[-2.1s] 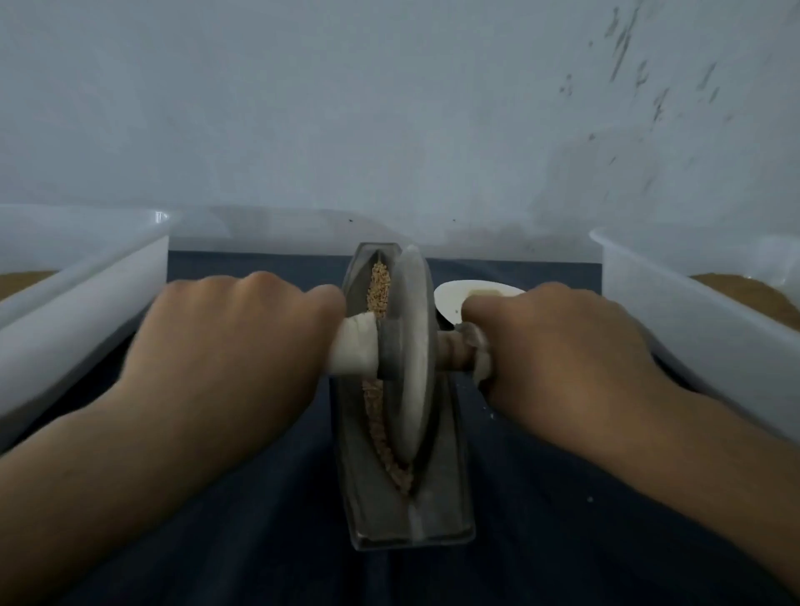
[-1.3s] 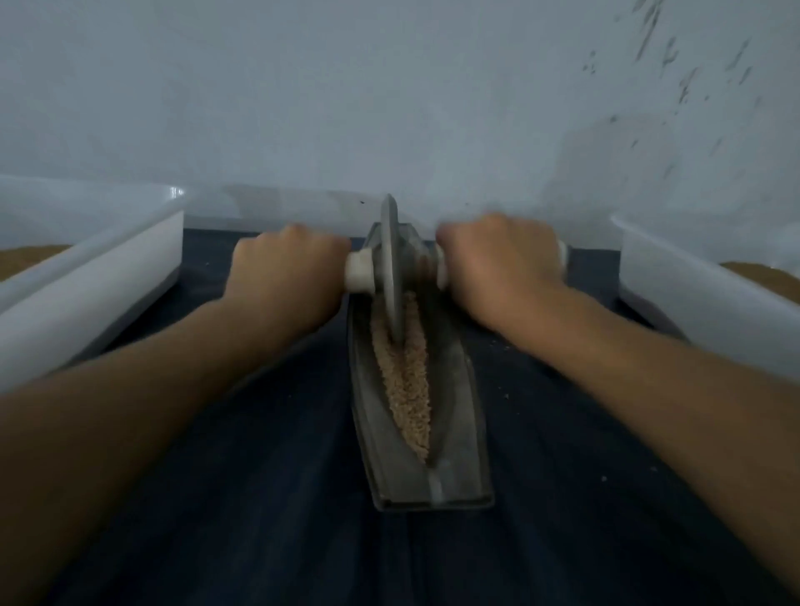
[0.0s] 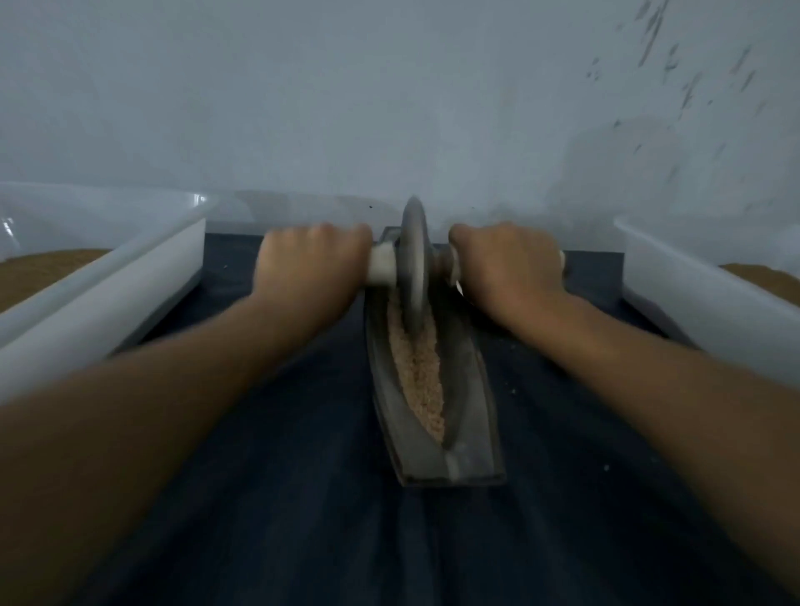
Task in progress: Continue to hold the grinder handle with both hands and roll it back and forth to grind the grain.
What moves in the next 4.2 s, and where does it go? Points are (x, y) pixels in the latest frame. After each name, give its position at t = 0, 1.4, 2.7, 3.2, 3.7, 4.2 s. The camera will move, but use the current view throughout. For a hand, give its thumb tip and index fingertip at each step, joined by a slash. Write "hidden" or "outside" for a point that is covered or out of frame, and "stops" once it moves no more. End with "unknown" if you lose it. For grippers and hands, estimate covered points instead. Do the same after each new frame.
metal grinding wheel with handles: (414, 264) (407, 244) (413, 275) (415, 266) (427, 280) (418, 282)
left hand: (342, 260)/(345, 251) (350, 246)/(346, 239) (336, 284)/(335, 278) (352, 272)/(353, 259) (365, 298)/(366, 273) (351, 316)/(350, 289)
right hand: (477, 260)/(470, 251) (464, 243)/(459, 234) (479, 272)/(477, 264) (471, 278)/(473, 265) (477, 319)/(482, 309) (470, 307)/(482, 304)

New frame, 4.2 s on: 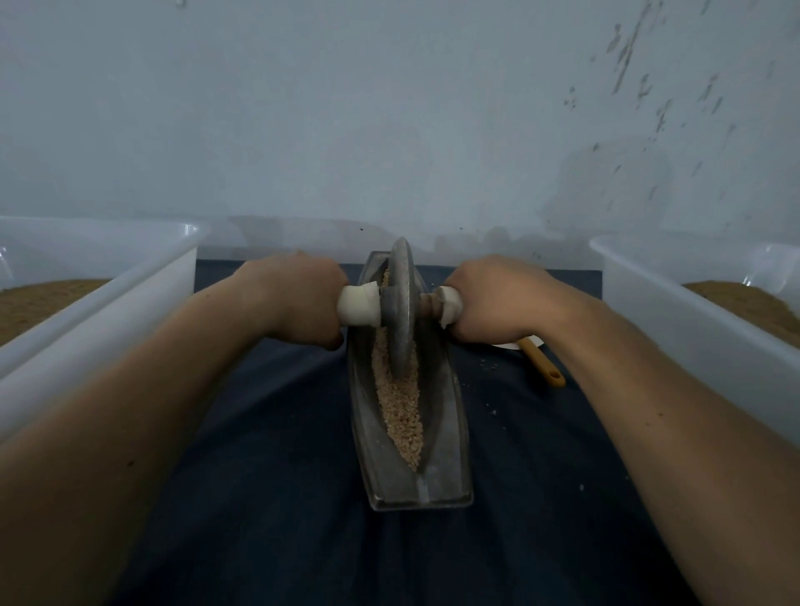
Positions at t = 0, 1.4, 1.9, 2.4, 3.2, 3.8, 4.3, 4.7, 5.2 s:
metal grinding wheel with handles: (401, 306) (401, 327) (385, 292) (410, 314) (397, 309) (409, 346) (398, 314) (397, 302) (422, 350)
left hand: (336, 341)/(336, 314) (328, 347)/(326, 325) (336, 315)/(327, 306) (336, 315)/(329, 303) (332, 311)/(326, 301) (300, 369)/(300, 347) (326, 315)/(321, 311) (323, 310)/(320, 308) (302, 364)/(302, 340)
right hand: (452, 329)/(464, 326) (468, 344)/(469, 340) (445, 299)/(449, 295) (460, 342)/(467, 336) (457, 320)/(461, 319) (487, 362)/(496, 356) (463, 321)/(467, 319) (454, 306)/(459, 305) (486, 378)/(478, 358)

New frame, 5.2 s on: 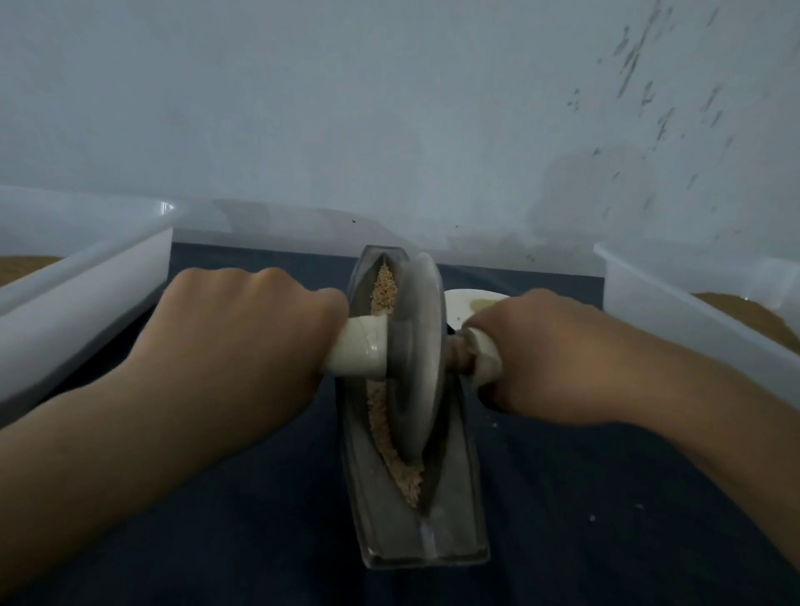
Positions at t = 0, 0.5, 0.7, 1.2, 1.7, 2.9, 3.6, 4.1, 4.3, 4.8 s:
metal grinding wheel with handles: (419, 352) (390, 304) (401, 344) (391, 296) (395, 313) (400, 285) (386, 297) (406, 333) (391, 283) (395, 310)
left hand: (285, 363)/(286, 336) (320, 311)/(308, 304) (297, 379)/(294, 353) (327, 300)/(316, 294) (291, 331)/(288, 323) (329, 275)/(327, 275) (329, 337)/(313, 316) (318, 336)/(294, 328) (327, 283)/(315, 287) (325, 314)/(311, 308)
right hand: (487, 386)/(479, 363) (455, 309)/(454, 303) (490, 353)/(487, 337) (456, 304)/(453, 301) (462, 322)/(469, 323) (446, 303)/(461, 303) (445, 304)/(454, 305) (475, 345)/(480, 343) (447, 291)/(447, 285) (455, 318)/(464, 314)

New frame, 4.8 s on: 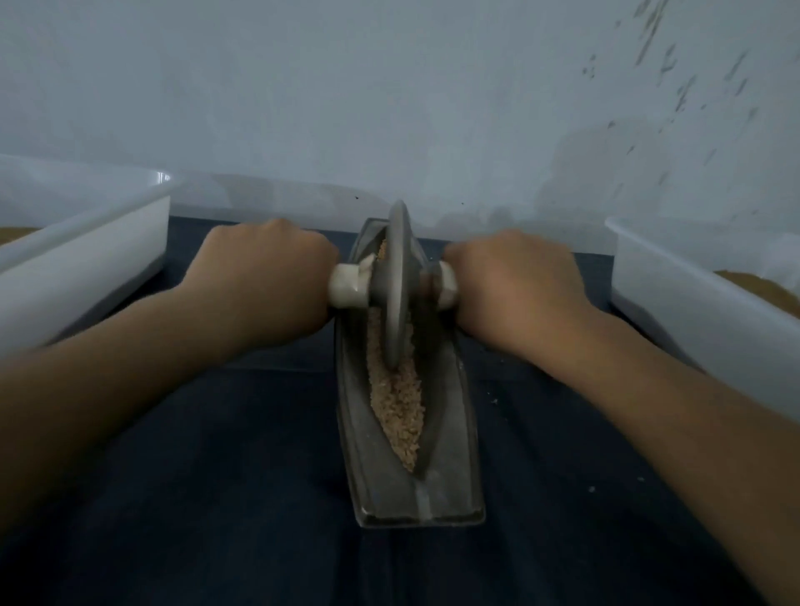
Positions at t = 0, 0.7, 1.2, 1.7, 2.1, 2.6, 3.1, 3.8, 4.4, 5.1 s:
metal grinding wheel with handles: (398, 284) (399, 293) (409, 320) (403, 277) (405, 274) (418, 331) (401, 282) (396, 269) (400, 274) (406, 311)
left hand: (325, 287)/(311, 281) (318, 297)/(301, 293) (293, 330)/(282, 313) (320, 268)/(316, 265) (315, 270)/(310, 267) (284, 329)/(280, 310) (319, 268)/(313, 266) (322, 260)/(315, 262) (315, 269)/(308, 273) (322, 310)/(297, 309)
right hand: (459, 292)/(468, 287) (467, 300)/(478, 295) (496, 337)/(512, 329) (456, 287)/(466, 283) (464, 289)/(474, 287) (514, 358)/(528, 338) (468, 293)/(476, 289) (457, 281)/(466, 279) (454, 279)/(472, 278) (494, 330)/(500, 325)

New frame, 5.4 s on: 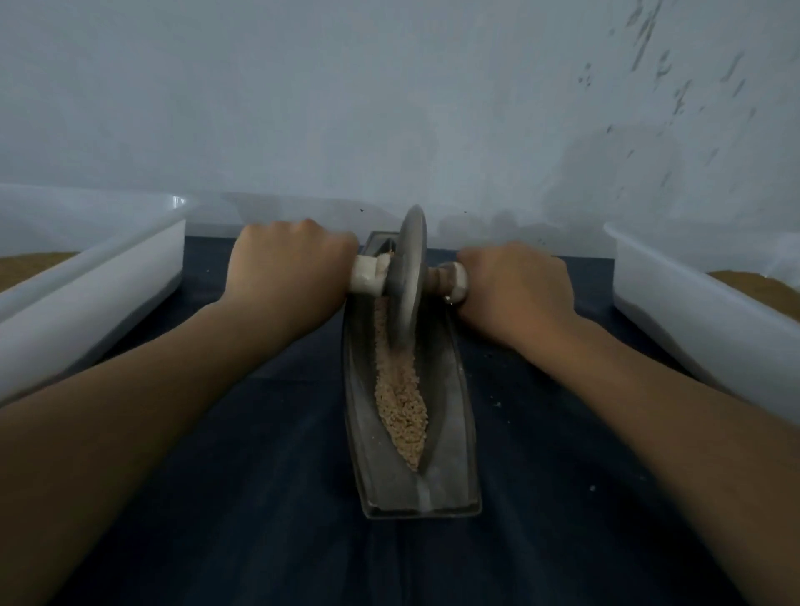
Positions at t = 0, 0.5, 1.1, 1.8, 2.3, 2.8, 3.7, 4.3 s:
metal grinding wheel with handles: (409, 277) (414, 330) (405, 268) (400, 264) (409, 332) (392, 298) (401, 310) (403, 274)
left hand: (321, 272)/(320, 274) (317, 320)/(306, 315) (332, 254)/(332, 253) (333, 262)/(327, 257) (313, 333)/(299, 329) (321, 305)/(310, 303) (314, 313)/(301, 312) (323, 261)/(323, 264)
right hand: (456, 290)/(474, 291) (498, 346)/(504, 334) (454, 281)/(466, 279) (454, 275)/(465, 274) (513, 359)/(527, 338) (476, 312)/(485, 301) (487, 318)/(497, 307) (464, 284)/(472, 284)

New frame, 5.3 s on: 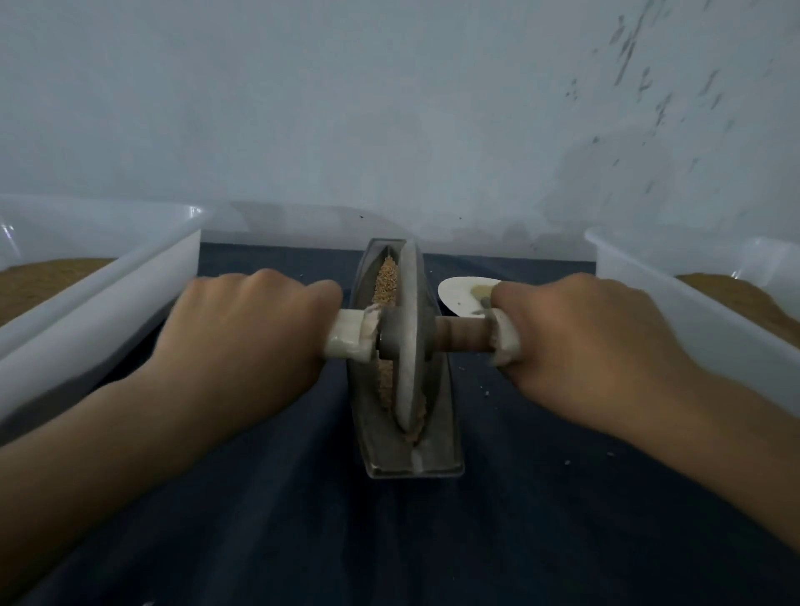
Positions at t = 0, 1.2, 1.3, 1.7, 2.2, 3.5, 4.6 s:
metal grinding wheel with handles: (410, 334) (410, 332) (405, 323) (399, 304) (397, 287) (419, 335) (392, 268)
left hand: (293, 336)/(292, 327) (296, 346)/(294, 332) (303, 339)/(302, 325) (319, 304)/(317, 299) (324, 287)/(322, 289) (297, 334)/(298, 319) (338, 263)/(334, 263)
right hand: (515, 357)/(525, 336) (517, 354)/(514, 338) (503, 340)/(504, 328) (471, 312)/(477, 304) (455, 291)/(472, 289) (517, 364)/(525, 343) (446, 280)/(449, 273)

